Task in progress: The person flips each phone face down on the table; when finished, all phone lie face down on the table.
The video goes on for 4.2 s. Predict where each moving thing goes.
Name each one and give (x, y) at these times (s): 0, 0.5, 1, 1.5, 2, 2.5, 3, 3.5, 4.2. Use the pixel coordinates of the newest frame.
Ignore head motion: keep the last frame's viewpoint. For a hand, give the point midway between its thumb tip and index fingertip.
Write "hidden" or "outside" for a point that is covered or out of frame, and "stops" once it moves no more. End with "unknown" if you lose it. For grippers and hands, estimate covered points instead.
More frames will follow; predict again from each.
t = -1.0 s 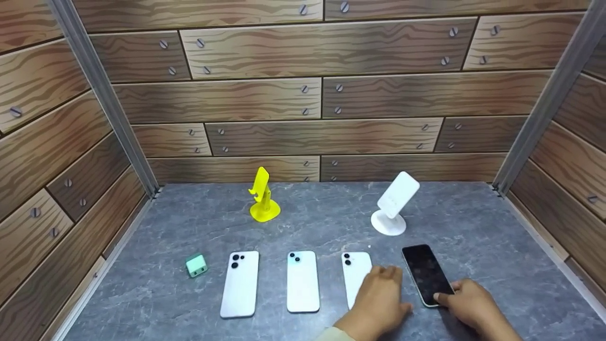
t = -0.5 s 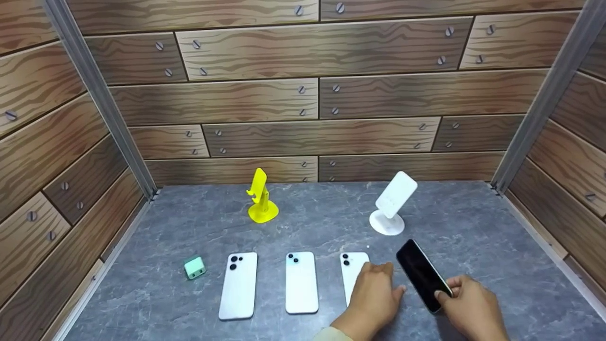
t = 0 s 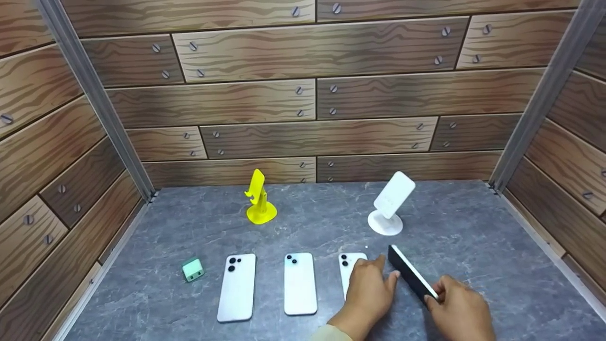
mint green phone: (413, 276) (405, 285) (404, 286) (409, 285) (414, 284) (418, 283) (423, 284) stops
left hand: (396, 263) (392, 257) (391, 260) (393, 258) (401, 264) (415, 285) (423, 298) (425, 300) (426, 304)
right hand: (433, 297) (429, 305) (420, 314) (427, 310) (427, 307) (431, 302) (435, 302) (439, 300) (440, 300)

